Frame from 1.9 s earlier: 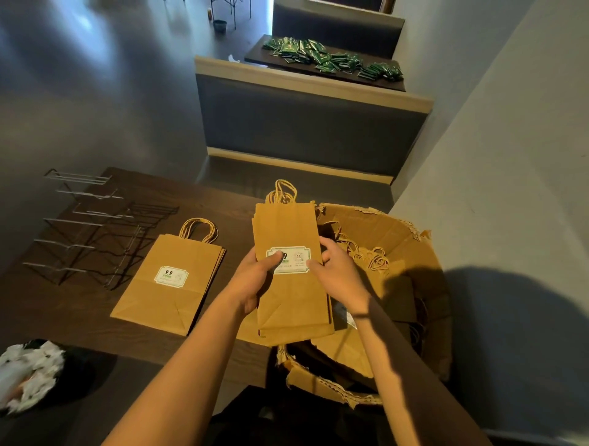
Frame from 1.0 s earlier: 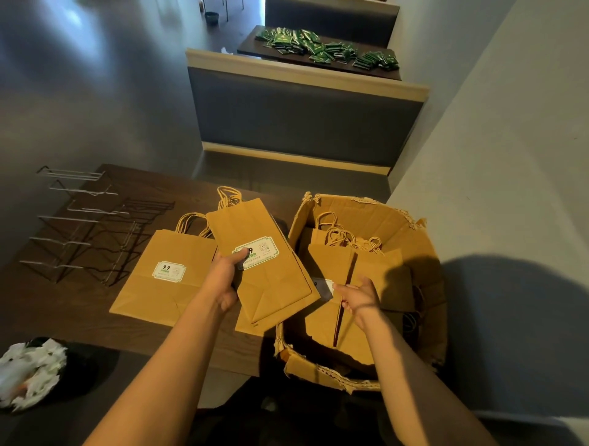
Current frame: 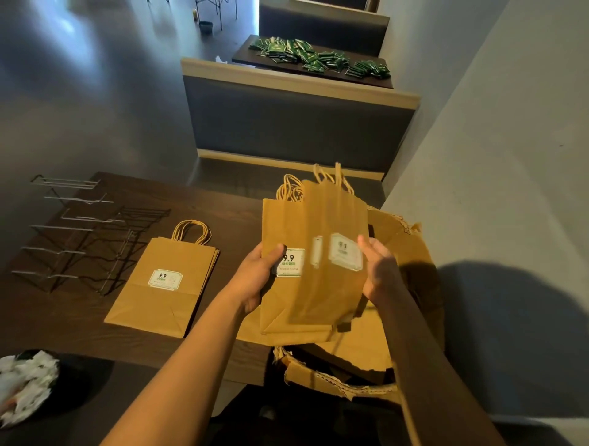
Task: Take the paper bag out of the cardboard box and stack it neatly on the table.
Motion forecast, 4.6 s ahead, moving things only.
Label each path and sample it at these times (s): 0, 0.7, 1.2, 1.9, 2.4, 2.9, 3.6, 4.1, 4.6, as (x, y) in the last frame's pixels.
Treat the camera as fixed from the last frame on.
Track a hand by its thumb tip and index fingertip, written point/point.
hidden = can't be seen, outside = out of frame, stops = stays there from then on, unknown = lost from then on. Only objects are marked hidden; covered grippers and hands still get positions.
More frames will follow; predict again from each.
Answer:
bundle of brown paper bags: (283, 267) (246, 264) (148, 234) (165, 288) (217, 283) (221, 292) (237, 279) (252, 305) (252, 305)
brown paper bag with label: (339, 253) (322, 249) (214, 257) (205, 310) (246, 295) (244, 301) (253, 290) (254, 305) (254, 305)
left hand: (282, 244)/(289, 242) (259, 251)/(266, 241) (211, 264)/(208, 248) (190, 314)/(196, 296) (211, 311)/(211, 296) (231, 336)/(218, 315) (250, 312)/(242, 297) (287, 258)/(292, 254) (294, 258)/(302, 253)
right hand: (357, 236)/(350, 243) (343, 228)/(341, 234) (226, 264)/(230, 254) (215, 322)/(225, 308) (258, 298)/(282, 283) (253, 316)/(282, 297) (236, 300)/(258, 290) (341, 304)/(353, 273) (351, 314)/(355, 303)

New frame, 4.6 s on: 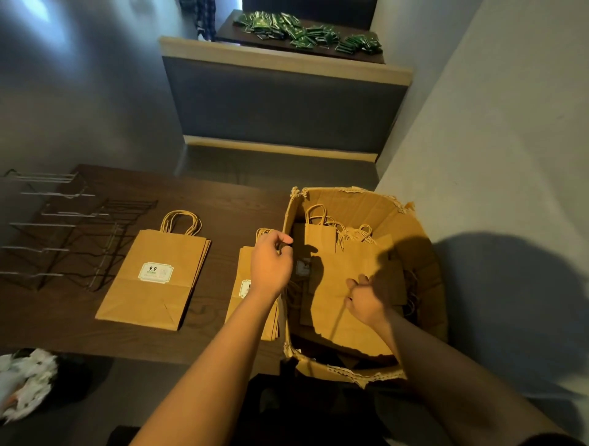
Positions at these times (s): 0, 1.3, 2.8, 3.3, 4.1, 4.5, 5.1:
brown paper bag with label: (350, 294) (253, 250) hidden hidden hidden hidden hidden
brown paper bag with label: hidden (351, 281) (244, 275) (250, 267) hidden hidden hidden
brown paper bag with label: (318, 259) (318, 259) (318, 271) (338, 234) (269, 256) (255, 264) (262, 259)
brown paper bag with label: hidden hidden hidden hidden (343, 283) (338, 286) (320, 238)
left hand: (286, 246)/(294, 241) (254, 248)/(254, 241) (238, 267)/(233, 253) (245, 259)/(240, 247) (264, 248)/(263, 238) (253, 256)/(251, 246) (254, 239)/(259, 237)
right hand: (347, 299)/(351, 288) (330, 337)/(334, 280) (321, 277)/(343, 263) (338, 245)/(344, 239) (310, 270)/(328, 263) (330, 311)/(331, 300) (323, 215)/(317, 207)

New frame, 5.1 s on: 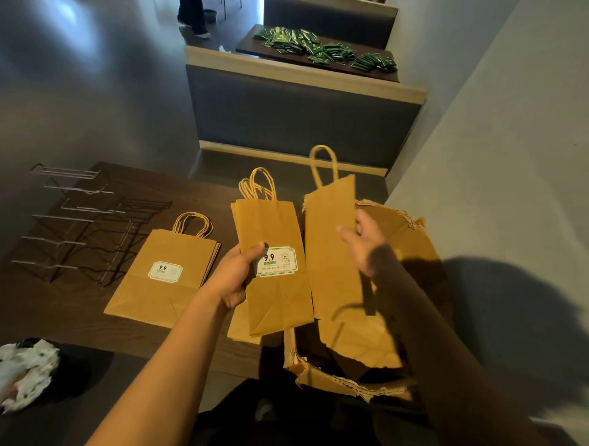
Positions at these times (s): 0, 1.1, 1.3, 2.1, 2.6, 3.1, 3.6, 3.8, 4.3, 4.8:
brown paper bag with label: (333, 248) (225, 255) (229, 271) (250, 288) (261, 308) stops
brown paper bag with label: hidden (343, 294) (343, 294) (343, 294) (343, 294) (346, 301) (356, 262) (339, 250) (293, 247) (286, 267)
left hand: (267, 245)/(272, 243) (227, 262)/(228, 254) (219, 307)/(225, 292) (249, 313)/(247, 301) (269, 241)/(276, 244) (302, 264)/(309, 262) (328, 264)/(315, 231) (331, 269)/(334, 267) (280, 251)/(288, 245) (276, 286)/(264, 250)
right hand: (337, 225)/(331, 218) (246, 256)/(258, 235) (250, 272)/(260, 255) (231, 278)/(236, 263) (308, 230)/(305, 225) (338, 318)/(363, 279) (366, 233)/(363, 239) (332, 227)/(329, 238) (367, 305)/(391, 292) (352, 320)/(390, 288)

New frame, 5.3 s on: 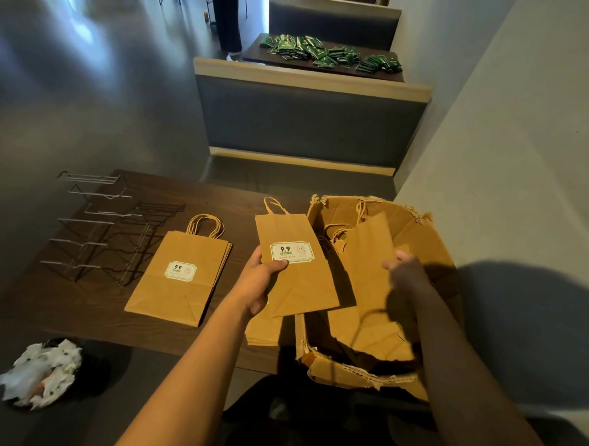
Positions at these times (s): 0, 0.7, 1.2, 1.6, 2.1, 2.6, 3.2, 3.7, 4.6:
brown paper bag with label: (296, 262) (257, 241) hidden hidden hidden hidden hidden hidden hidden
brown paper bag with label: (375, 271) (291, 264) (292, 259) (280, 266) (283, 267) (291, 258) hidden hidden hidden
brown paper bag with label: hidden hidden hidden (357, 297) (349, 295) (367, 265) (291, 266) (280, 277) (286, 277)
brown paper bag with label: hidden hidden hidden hidden hidden hidden (370, 281) (362, 294) (359, 231)
left hand: (287, 265)/(282, 248) (282, 259)/(279, 246) (289, 269)/(284, 250) (273, 273)/(270, 252) (278, 270)/(275, 251) (286, 262)/(282, 241) (296, 259)/(297, 251) (277, 282)/(278, 269) (280, 271)/(281, 262)
right hand: (383, 262)/(384, 257) (284, 262)/(276, 249) (309, 243)/(307, 236) (358, 294)/(373, 280) (349, 297)/(361, 283) (395, 256)/(389, 260) (294, 257)/(289, 254) (349, 319)/(368, 276) (389, 235)/(380, 230)

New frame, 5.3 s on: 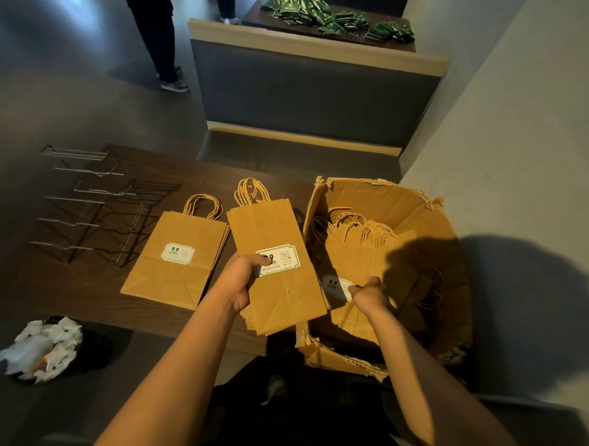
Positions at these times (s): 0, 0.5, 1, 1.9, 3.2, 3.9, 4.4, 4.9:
brown paper bag with label: (341, 289) (336, 277) (328, 235) (255, 272) (274, 279) stops
brown paper bag with label: hidden hidden hidden (353, 289) (353, 289) (343, 293) (331, 287) (361, 225)
left hand: (272, 266)/(274, 251) (269, 255)/(277, 250) (266, 226)/(281, 234) (239, 288)/(241, 270) (285, 218)/(293, 217) (318, 250)/(325, 247) (313, 251)/(320, 246) (329, 235)/(333, 237)
right hand: (349, 287)/(367, 282) (345, 279)/(358, 270) (343, 239)/(336, 228) (268, 277)/(288, 250) (338, 232)/(335, 222) (344, 295)/(373, 284) (333, 288)/(340, 288) (376, 232)/(373, 219)

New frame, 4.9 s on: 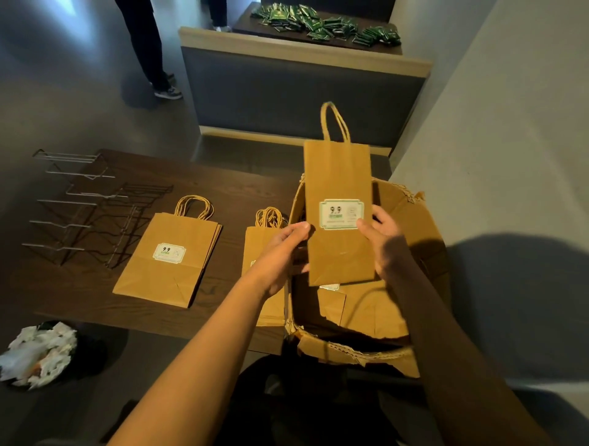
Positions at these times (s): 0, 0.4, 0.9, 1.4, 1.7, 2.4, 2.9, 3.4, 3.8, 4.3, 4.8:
brown paper bag with label: (340, 214) (285, 230) (283, 237) (285, 242) hidden hidden hidden hidden hidden hidden hidden
brown paper bag with label: (327, 294) (334, 283) (329, 272) (364, 213) (295, 251) (272, 249) (275, 249) (274, 243) hidden hidden hidden
brown paper bag with label: hidden hidden hidden hidden (351, 266) (351, 266) (332, 259) (348, 224) (287, 249) (276, 247) (272, 247)
left hand: (310, 226)/(316, 229) (283, 240)/(278, 217) (278, 244)/(270, 223) (281, 253)/(280, 234) (293, 248)/(292, 239) (267, 254)/(265, 237) (270, 252)/(267, 236) (270, 249)/(267, 229) (274, 228)/(282, 235) (274, 249)/(273, 240) (271, 251)/(269, 241)
right hand: (357, 223)/(355, 211) (341, 271)/(355, 268) (315, 278)/(317, 272) (368, 232)/(375, 214) (298, 264)/(311, 241) (326, 305)/(351, 259) (342, 279)/(340, 270) (373, 251)/(370, 234) (306, 268)/(315, 248) (340, 268)/(359, 255) (324, 307)/(343, 265)

